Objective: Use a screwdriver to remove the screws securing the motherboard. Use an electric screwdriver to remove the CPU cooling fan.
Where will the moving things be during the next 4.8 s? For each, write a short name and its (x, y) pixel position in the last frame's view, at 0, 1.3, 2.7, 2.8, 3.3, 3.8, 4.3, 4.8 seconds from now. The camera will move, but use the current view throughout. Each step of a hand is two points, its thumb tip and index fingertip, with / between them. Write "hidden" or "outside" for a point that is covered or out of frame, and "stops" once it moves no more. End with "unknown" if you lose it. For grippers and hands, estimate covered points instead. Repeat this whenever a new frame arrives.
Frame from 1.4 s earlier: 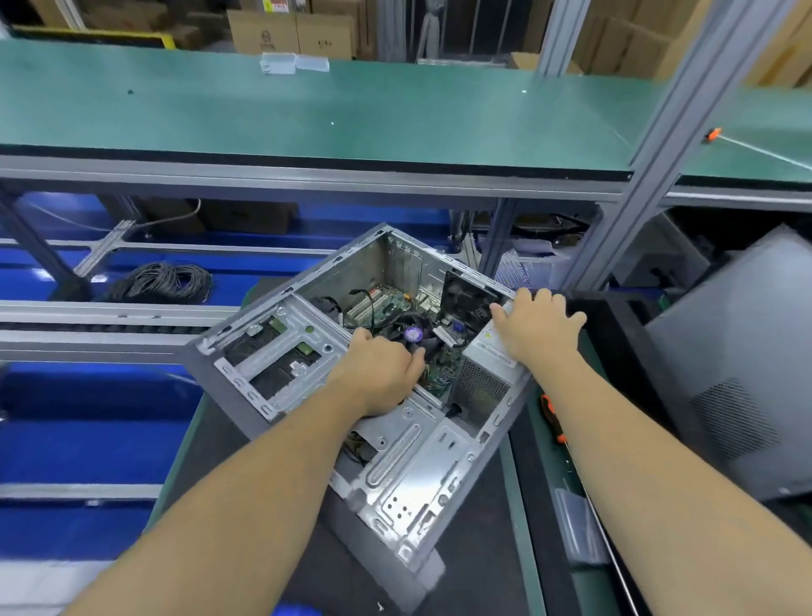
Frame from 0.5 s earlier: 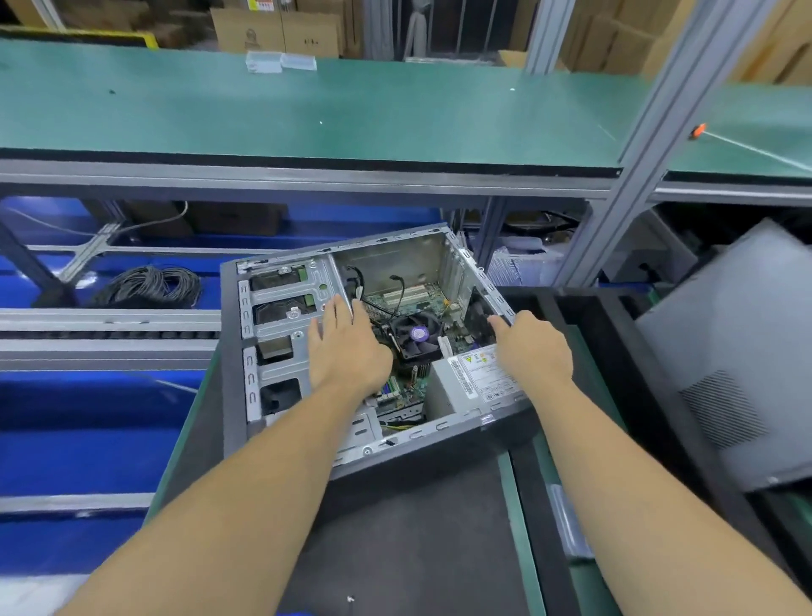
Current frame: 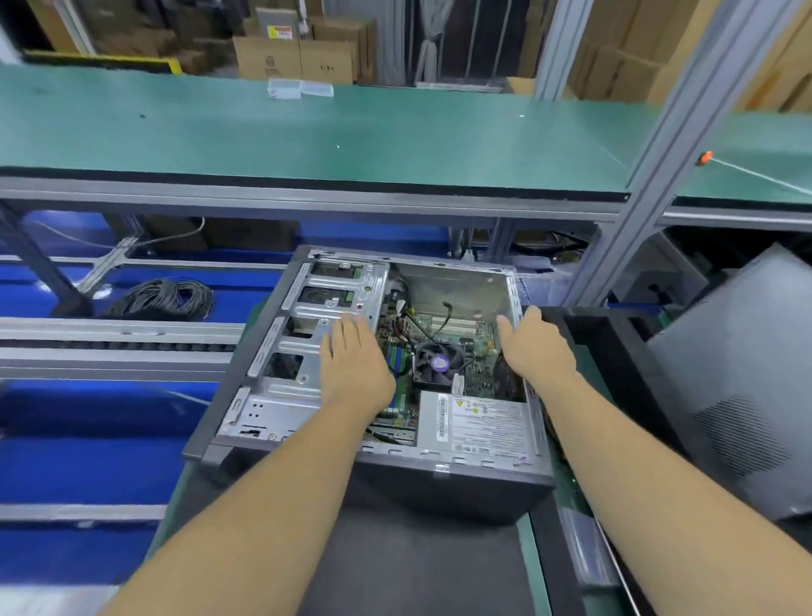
open desktop computer case: (387, 368) (375, 391) (401, 392) (402, 395) (387, 392) (411, 391) stops
blue electric screwdriver: outside outside outside outside outside outside (255, 550) (395, 333)
left hand: (375, 357)/(351, 311) (369, 340)/(373, 309) (378, 367)/(378, 325) (371, 368)/(369, 327) (360, 374)/(361, 354) (342, 410)/(353, 399) (281, 384)/(301, 381) (336, 403)/(333, 406)
right hand: (503, 317)/(533, 318) (501, 302)/(520, 309) (520, 376)/(540, 399) (519, 372)/(538, 391) (480, 381)/(483, 360) outside/(264, 600) outside/(221, 563) (358, 364)/(364, 326)

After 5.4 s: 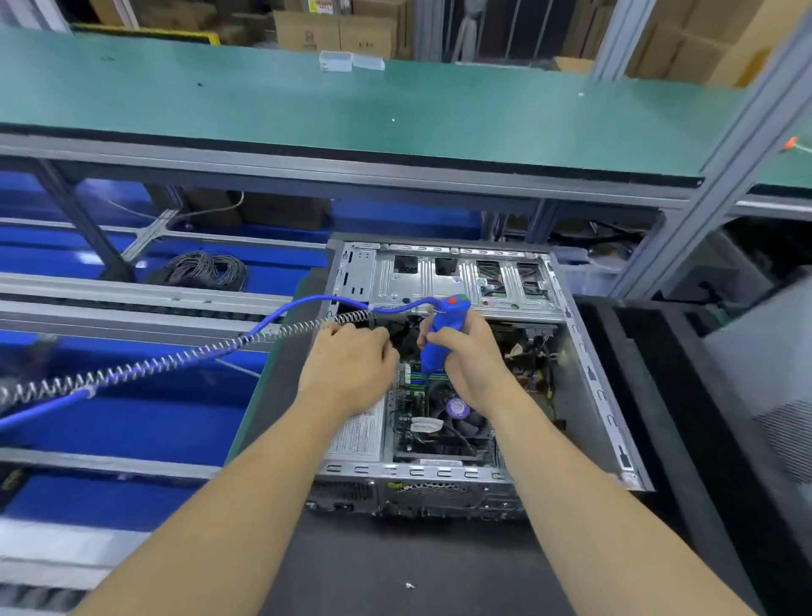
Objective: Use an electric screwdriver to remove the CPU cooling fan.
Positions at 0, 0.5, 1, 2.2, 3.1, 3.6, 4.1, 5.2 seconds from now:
blue electric screwdriver: (443, 333) (434, 349) (434, 352) (429, 361) (433, 355) (428, 355) (430, 360) (516, 358)
left hand: (388, 343)/(376, 364) (395, 343)/(381, 363) (397, 342)/(378, 363) (401, 336)/(378, 358) (406, 338)/(378, 360) (408, 340)/(377, 364) (413, 340)/(378, 361) (398, 345)/(391, 353)
right hand: (425, 339)/(430, 319) (431, 301)/(418, 333) (430, 307)/(419, 337) (424, 320)/(416, 348) (432, 308)/(413, 343) (418, 313)/(412, 343) (425, 322)/(414, 348) (526, 308)/(509, 341)

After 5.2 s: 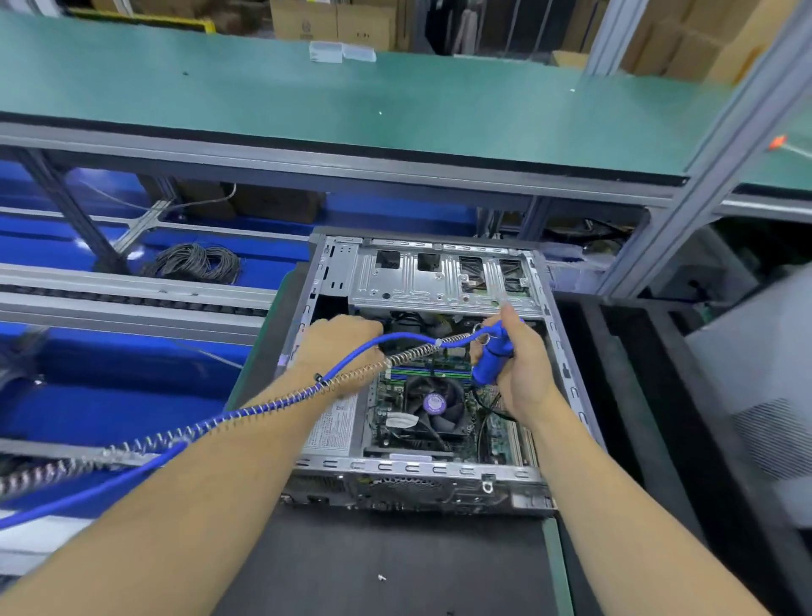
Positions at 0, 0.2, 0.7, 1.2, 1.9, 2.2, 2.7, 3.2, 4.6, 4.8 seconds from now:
blue electric screwdriver: (492, 354) (491, 353) (489, 356) (480, 365) (481, 361) (483, 364) stops
left hand: (376, 341)/(369, 349) (450, 427)/(438, 373) (436, 447)/(435, 382) (435, 444)/(433, 399) (436, 442)/(435, 395) (434, 441)/(438, 386) (432, 443)/(433, 389) (433, 443)/(433, 398) (435, 444)/(434, 392) (434, 443)/(437, 391)
right hand: (500, 305)/(483, 338) (493, 304)/(481, 338) (491, 309)/(479, 342) (477, 327)/(469, 351) (474, 323)/(465, 347) (477, 334)/(466, 354) (479, 337)/(467, 357) (484, 337)/(475, 350) (487, 321)/(474, 348) (481, 322)/(475, 353)

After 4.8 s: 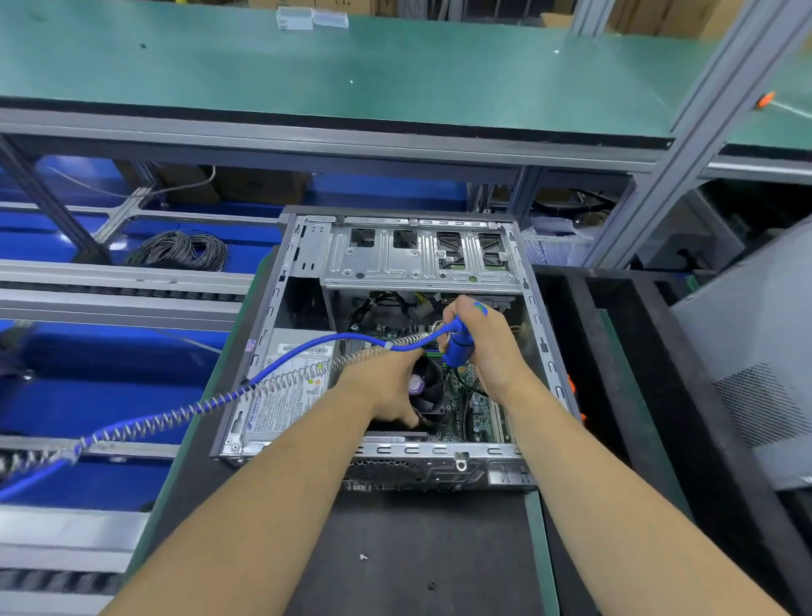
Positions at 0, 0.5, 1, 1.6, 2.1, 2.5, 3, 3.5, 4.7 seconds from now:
blue electric screwdriver: (459, 342) (464, 341) (460, 364) (460, 376) (460, 377) (456, 368) (460, 370) (466, 372) (391, 371)
left hand: (414, 421)/(417, 370) (415, 425)/(417, 366) (417, 421)/(427, 359) (417, 419)/(419, 366) (413, 421)/(417, 370) (415, 423)/(420, 368) (413, 419)/(419, 374) (416, 423)/(412, 378) (354, 363)/(353, 373)
right hand: (453, 297)/(449, 329) (463, 305)/(454, 327) (454, 311)/(446, 347) (448, 333)/(440, 364) (446, 332)/(440, 369) (443, 327)/(432, 360) (448, 328)/(443, 362) (460, 332)/(451, 359) (392, 301)/(382, 359)

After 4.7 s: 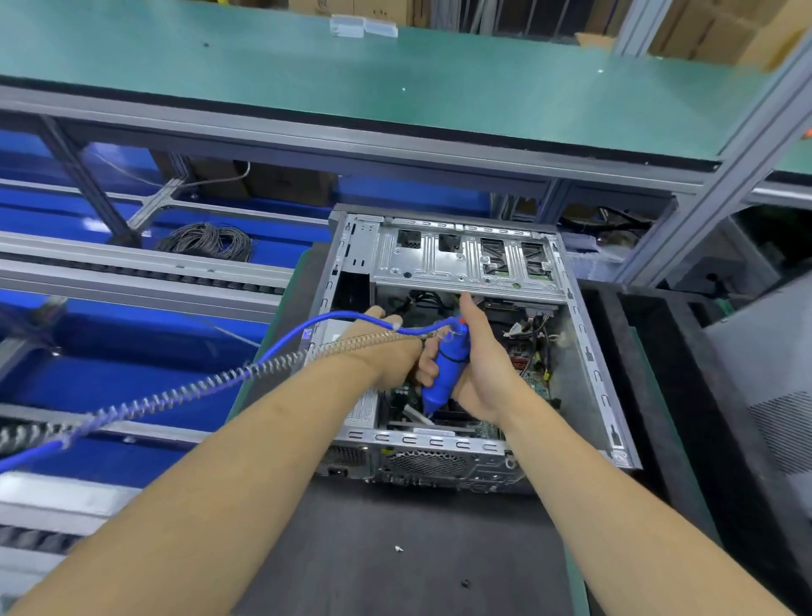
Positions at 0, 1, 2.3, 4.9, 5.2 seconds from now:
blue electric screwdriver: (445, 367) (447, 346) (422, 370) (435, 352) (475, 338)
left hand: (399, 359)/(399, 368) (396, 397)/(414, 338) (388, 324)/(387, 331) (406, 328)/(406, 334) (425, 414)/(424, 402)
right hand: (454, 300)/(434, 356) (456, 295)/(429, 328) (409, 328)/(401, 361) (438, 302)/(414, 345) (502, 286)/(463, 319)

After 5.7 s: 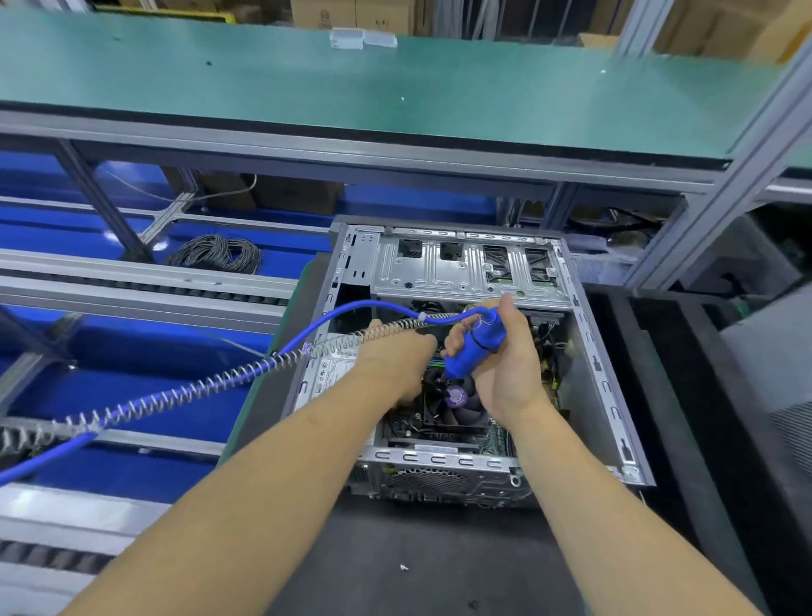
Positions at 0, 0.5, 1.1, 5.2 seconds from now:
blue electric screwdriver: (475, 345) (454, 355) (428, 369) hidden
left hand: (402, 375)/(415, 361) (416, 370)/(407, 368) (391, 314)/(380, 329) unknown
right hand: (497, 297)/(469, 327) (465, 306)/(443, 340) (426, 323)/(413, 352) unknown

